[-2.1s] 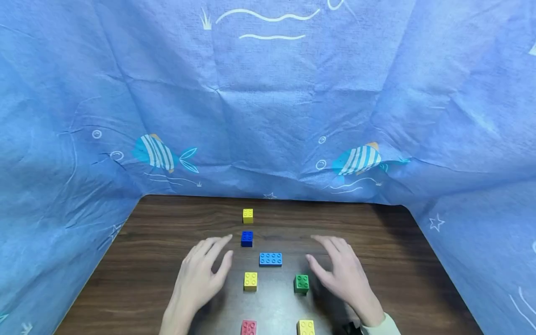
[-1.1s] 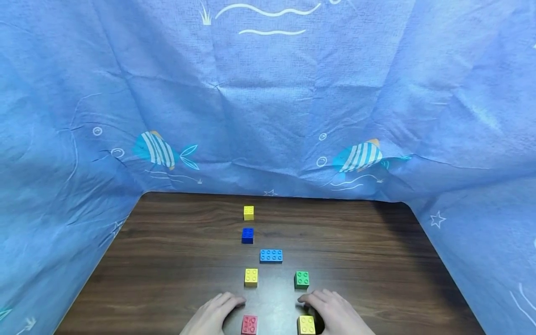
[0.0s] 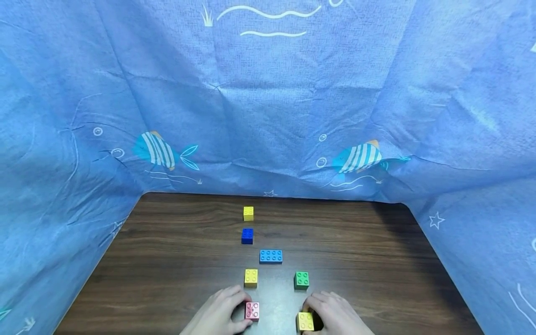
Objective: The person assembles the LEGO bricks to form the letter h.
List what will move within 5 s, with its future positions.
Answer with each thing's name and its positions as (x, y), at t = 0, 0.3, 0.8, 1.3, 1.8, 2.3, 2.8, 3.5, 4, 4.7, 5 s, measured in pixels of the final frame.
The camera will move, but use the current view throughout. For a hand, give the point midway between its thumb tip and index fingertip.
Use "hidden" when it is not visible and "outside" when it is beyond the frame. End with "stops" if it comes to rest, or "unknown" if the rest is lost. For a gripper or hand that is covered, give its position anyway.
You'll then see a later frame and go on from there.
red square brick: (252, 311) (252, 311) (252, 311) (250, 315) hidden hidden hidden hidden hidden hidden (221, 299)
yellow square brick: (305, 322) (305, 322) (281, 302) (253, 303) (253, 306) (251, 306) (250, 306) (252, 307) (252, 307) (237, 300) (217, 287)
left hand: (252, 320) (252, 320) (252, 320) (250, 319) (250, 318) (250, 317) (250, 315) (251, 317) (252, 316) (236, 312) (217, 302)
right hand: (302, 330) (301, 328) (279, 308) (249, 308) (249, 312) (247, 314) (247, 315) (250, 317) (249, 318) (258, 307) (282, 288)

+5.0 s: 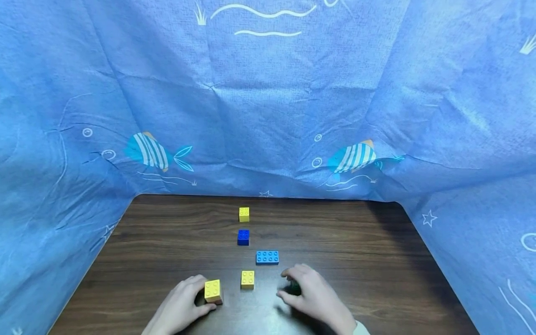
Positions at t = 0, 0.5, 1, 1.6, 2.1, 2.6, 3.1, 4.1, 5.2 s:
red square brick: (217, 302) (208, 294) (205, 294) hidden hidden (203, 292) stops
yellow square brick: (213, 290) (203, 282) stops
yellow square brick: (247, 279) (247, 279) (247, 279) (247, 279) (247, 279) (247, 279) (248, 279) (268, 297) (271, 298)
green square brick: (299, 280) (299, 280) (299, 280) (299, 280) (299, 280) (299, 280) (299, 280) (299, 280) (282, 289)
left hand: (213, 305) (205, 297) (202, 293) (211, 269) (252, 279) (251, 281) (250, 284) (271, 304) (276, 305)
right hand: (279, 289) (298, 283) (298, 284) (298, 284) (297, 284) (297, 284) (298, 284) (297, 284) (279, 296)

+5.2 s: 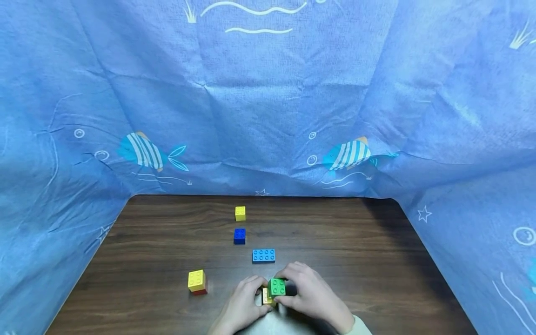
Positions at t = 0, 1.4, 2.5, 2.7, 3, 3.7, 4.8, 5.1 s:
yellow square brick: (197, 280) (197, 280) (197, 280) (197, 280) (197, 280) (197, 279) (259, 297) (260, 298)
green square brick: (277, 288) (271, 291) (270, 292) (270, 292) (270, 292) (271, 291) (294, 292) (294, 293)
left hand: (272, 303) (271, 303) (271, 302) (270, 302) (245, 288) (201, 287) (260, 307) (262, 307)
right hand: (275, 295) (268, 299) (268, 301) (269, 300) (268, 299) (269, 300) (293, 300) (293, 301)

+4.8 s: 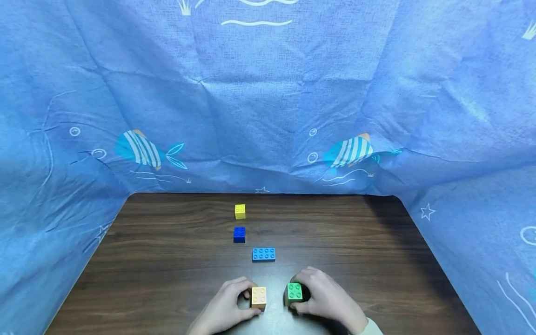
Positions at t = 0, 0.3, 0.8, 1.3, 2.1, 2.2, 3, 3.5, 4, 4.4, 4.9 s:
yellow square brick: (259, 297) (260, 298) (259, 297) (260, 297) (263, 298) (265, 299) (265, 299) (266, 297) (270, 296) (270, 296) (272, 300)
long light blue brick: (263, 254) (263, 254) (263, 254) (263, 254) (268, 254) (269, 254) (271, 253) (278, 245) (280, 275) (281, 286) (281, 290)
left hand: (260, 307) (262, 307) (262, 307) (262, 306) (266, 307) (267, 308) (268, 308) (269, 306) stops
right hand: (293, 300) (293, 301) (286, 275) (265, 256) (272, 258) (273, 259) (273, 257) (280, 249) (283, 281) (283, 291) (283, 295)

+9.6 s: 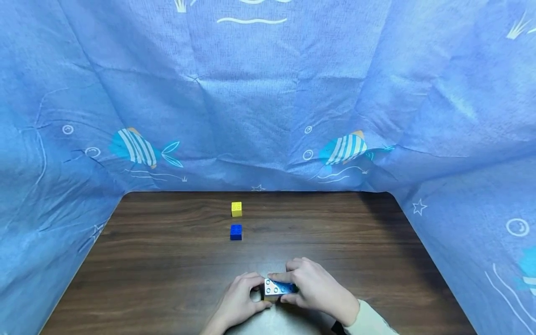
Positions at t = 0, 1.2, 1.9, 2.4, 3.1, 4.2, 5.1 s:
yellow square brick: (271, 298) (273, 268) (275, 263) stops
long light blue brick: (279, 288) (281, 258) (281, 253) stops
dark blue square brick: (236, 233) (236, 233) (236, 233) (238, 232) (259, 225) (275, 247) (276, 249)
left hand: (273, 299) (273, 269) (232, 229) (238, 234) (259, 229) (276, 250) (276, 253)
right hand: (274, 292) (285, 263) stops

